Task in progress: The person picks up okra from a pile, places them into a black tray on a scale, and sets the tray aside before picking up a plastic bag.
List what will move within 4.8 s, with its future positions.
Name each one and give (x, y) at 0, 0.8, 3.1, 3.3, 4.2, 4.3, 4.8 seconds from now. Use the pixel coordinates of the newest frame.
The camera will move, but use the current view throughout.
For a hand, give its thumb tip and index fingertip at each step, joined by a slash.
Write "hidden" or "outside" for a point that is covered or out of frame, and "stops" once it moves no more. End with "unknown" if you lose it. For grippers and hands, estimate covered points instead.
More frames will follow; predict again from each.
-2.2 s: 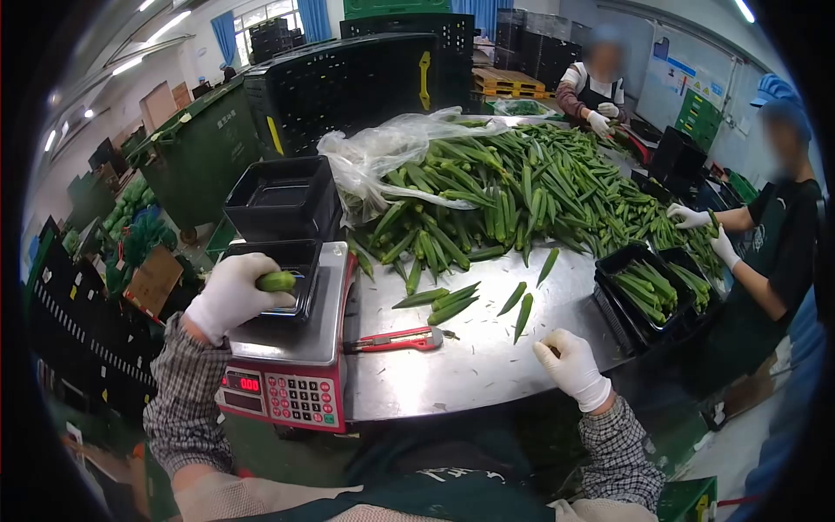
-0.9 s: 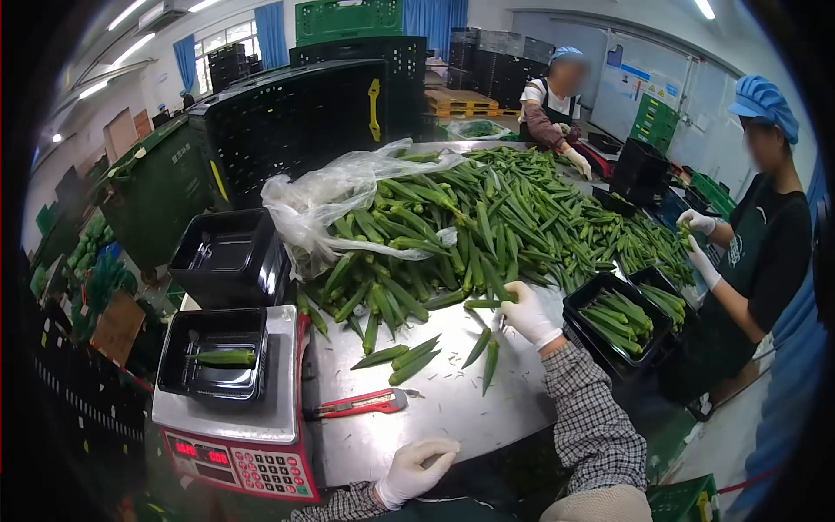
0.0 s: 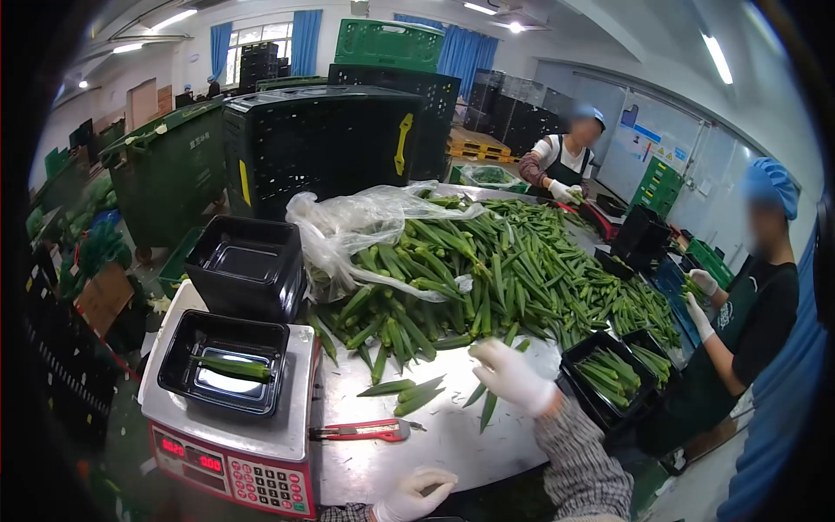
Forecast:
clear plastic bag: (346, 228) (358, 235) hidden (345, 174) (422, 219) (421, 223) (472, 203)
right hand: (477, 368)/(474, 355) (528, 333)/(520, 335) unknown

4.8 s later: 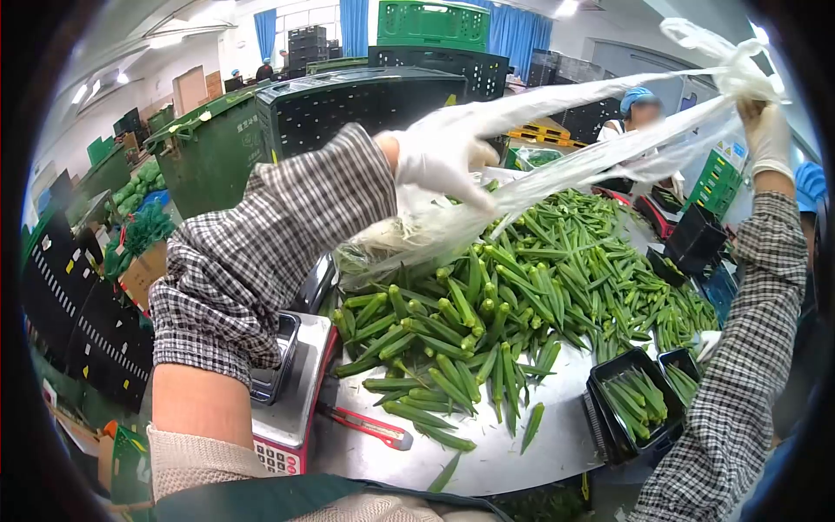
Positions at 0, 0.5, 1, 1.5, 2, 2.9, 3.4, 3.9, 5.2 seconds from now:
clear plastic bag: (502, 196) (416, 93) (420, 154) (461, 145) (415, 150) (398, 166) (386, 141) (350, 205) (362, 226)
left hand: (488, 206)/(485, 164) (380, 69)/(377, 75) (373, 94)/(388, 72) (406, 77)/(405, 61) (354, 74)/(339, 72) (369, 84)/(367, 78) (423, 98)/(427, 71) (352, 147)/(349, 148) (519, 384)/(511, 332)
right hand: (759, 83)/(751, 79) (720, 83)/(711, 83) (408, 163)/(399, 148) (546, 39)/(539, 22) (534, 116)/(530, 95) (522, 88)/(517, 86) (495, 93)/(490, 85) (495, 241)/(503, 237) (520, 363)/(513, 348)

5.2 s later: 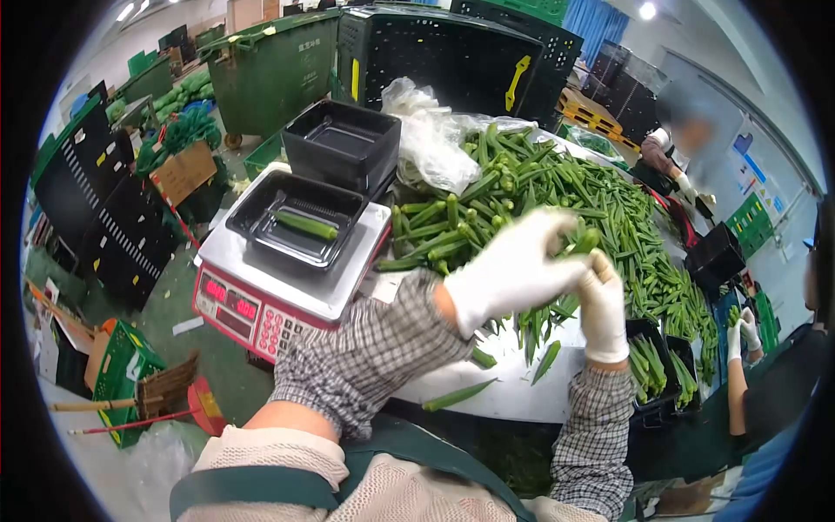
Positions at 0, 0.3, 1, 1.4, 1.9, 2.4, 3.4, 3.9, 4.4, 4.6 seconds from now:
green okra pod: (582, 244) (454, 348) (402, 349) (404, 352) (420, 355) (419, 357) (420, 359) stops
pair of okra pods: hidden hidden hidden hidden hidden hidden hidden (420, 212) (473, 231) (537, 334)
left hand: (581, 264)/(576, 225) (452, 360)/(463, 339) (413, 347)/(427, 344) (413, 348)/(427, 345) (428, 350)/(440, 346) (429, 354)/(440, 351) stops
right hand: (572, 264)/(566, 253) (470, 345)/(469, 330) (404, 230)/(408, 215) (478, 251)/(490, 237) (537, 339)/(558, 316) (465, 234)/(462, 224) (467, 219)/(474, 218) (432, 236)/(429, 231) (503, 260)/(505, 251) (550, 369)/(548, 357)

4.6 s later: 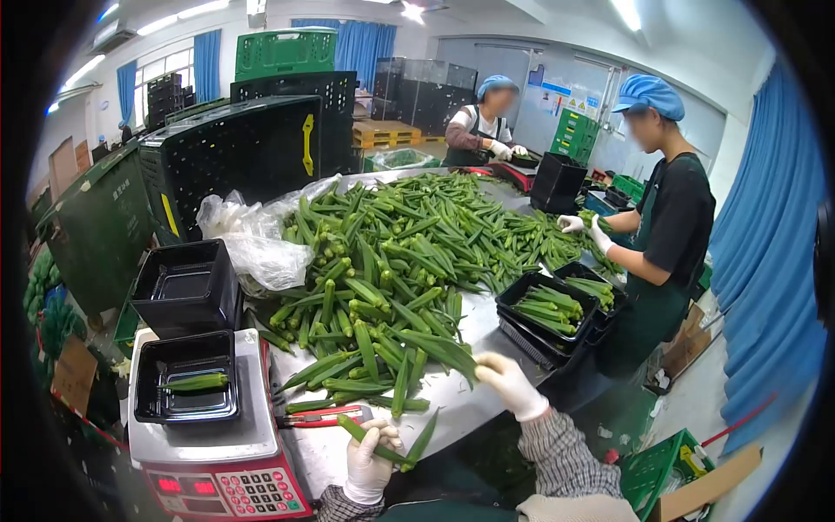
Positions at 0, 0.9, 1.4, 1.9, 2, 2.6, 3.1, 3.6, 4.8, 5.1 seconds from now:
pair of okra pods: (441, 352) (468, 373) (537, 442) hidden hidden hidden hidden hidden hidden hidden
green okra pod: hidden hidden hidden (419, 360) (429, 356) (369, 428) (369, 428) (372, 432) (366, 432) (364, 431)
green okra pod: (421, 440) (421, 440) (421, 440) (421, 440) (421, 440) (416, 447) (427, 393) (399, 377) (378, 423) (376, 423)
left hand: (372, 431)/(379, 421) (374, 432)/(381, 423) (374, 431)/(384, 422) (366, 429)/(376, 419) (366, 428)/(377, 418) (357, 423)/(373, 406) (349, 422)/(374, 404) (369, 430)/(373, 412) (366, 428)/(369, 406) (366, 428)/(369, 407)
right hand: (472, 370)/(464, 363) (491, 389)/(482, 384) (564, 421)/(562, 419) (419, 353)/(421, 354) (428, 349)/(424, 349) (435, 444)/(421, 435) (436, 408)/(427, 408) (411, 390)/(393, 386) (381, 358)/(376, 344) (390, 377)/(382, 358)

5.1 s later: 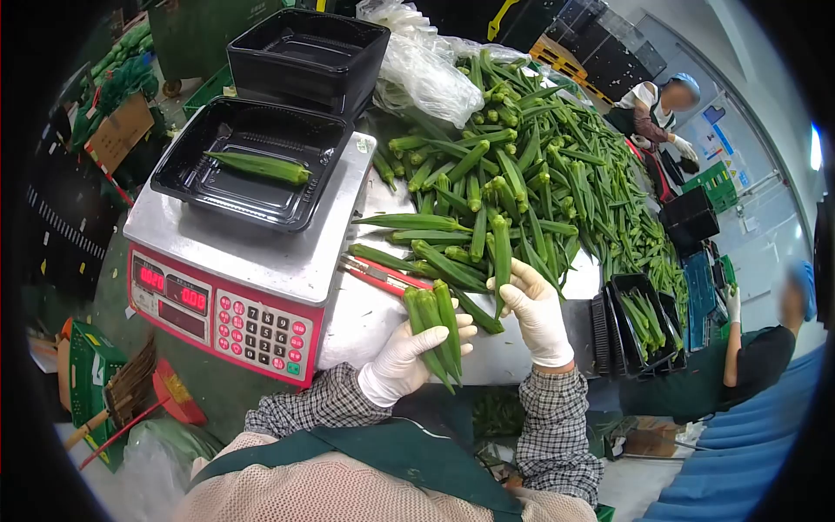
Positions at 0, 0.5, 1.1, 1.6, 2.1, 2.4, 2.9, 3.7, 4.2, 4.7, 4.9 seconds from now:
green okra pod: (421, 334) (418, 341) (413, 348) (180, 407) hidden hidden hidden hidden hidden hidden hidden
green okra pod: (434, 329) (418, 319) (420, 330) hidden hidden hidden hidden hidden hidden hidden hidden
green okra pod: (447, 324) (431, 318) (434, 325) hidden hidden hidden hidden hidden hidden hidden hidden
green okra pod: (502, 258) (446, 318) (444, 320) hidden hidden hidden hidden hidden hidden hidden hidden
green okra pod: (476, 311) (476, 311) (476, 311) (476, 311) (476, 311) (476, 311) (476, 311) (476, 311) (513, 321) (475, 349) (466, 344)
left hand: (444, 329)/(454, 303) (440, 330)/(450, 302) (440, 334)/(458, 320) (296, 379)/(265, 294) (255, 200)/(289, 107) (357, 432)/(375, 391) (445, 399)/(456, 389) (467, 326)/(484, 336) (462, 324)/(486, 339) (475, 331)/(489, 321) (477, 329)/(488, 321)
right hand: (503, 287)/(500, 259) (474, 304)/(475, 282) (466, 375)/(472, 350) outside (439, 235)/(435, 225) (445, 212)/(441, 202) (441, 266)/(446, 250) (512, 350)/(517, 333) (532, 347)/(519, 340) (559, 301)/(566, 284) (564, 300)/(569, 291)

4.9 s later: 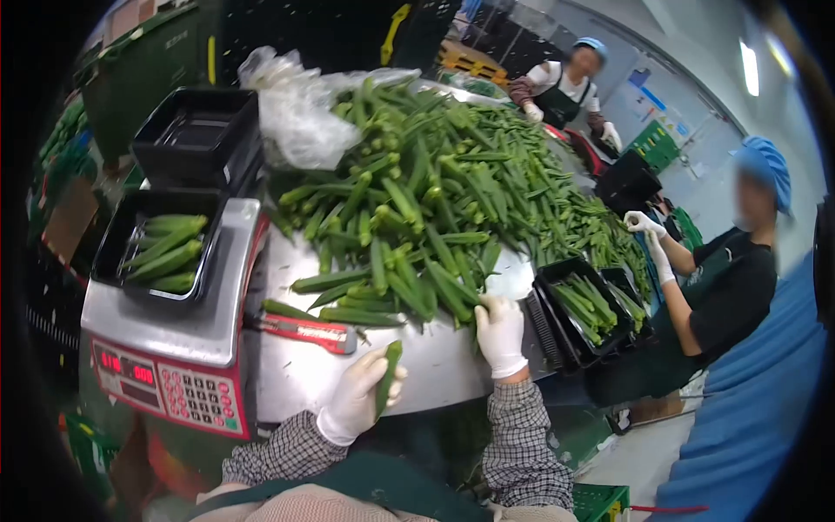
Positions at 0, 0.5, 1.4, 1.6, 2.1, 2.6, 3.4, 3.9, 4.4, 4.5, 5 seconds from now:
green okra pod: hidden (526, 315) (396, 367) (397, 367) (393, 366) (396, 369) stops
right hand: (485, 308)/(489, 298) (526, 339)/(516, 340) (461, 374)/(453, 365) (580, 352)/(554, 325) (566, 351)/(545, 336) (533, 342)/(517, 336) (531, 366)/(521, 382) (469, 376)/(462, 392) (465, 374)/(459, 397) (464, 374)/(458, 397) (505, 344)/(547, 313)

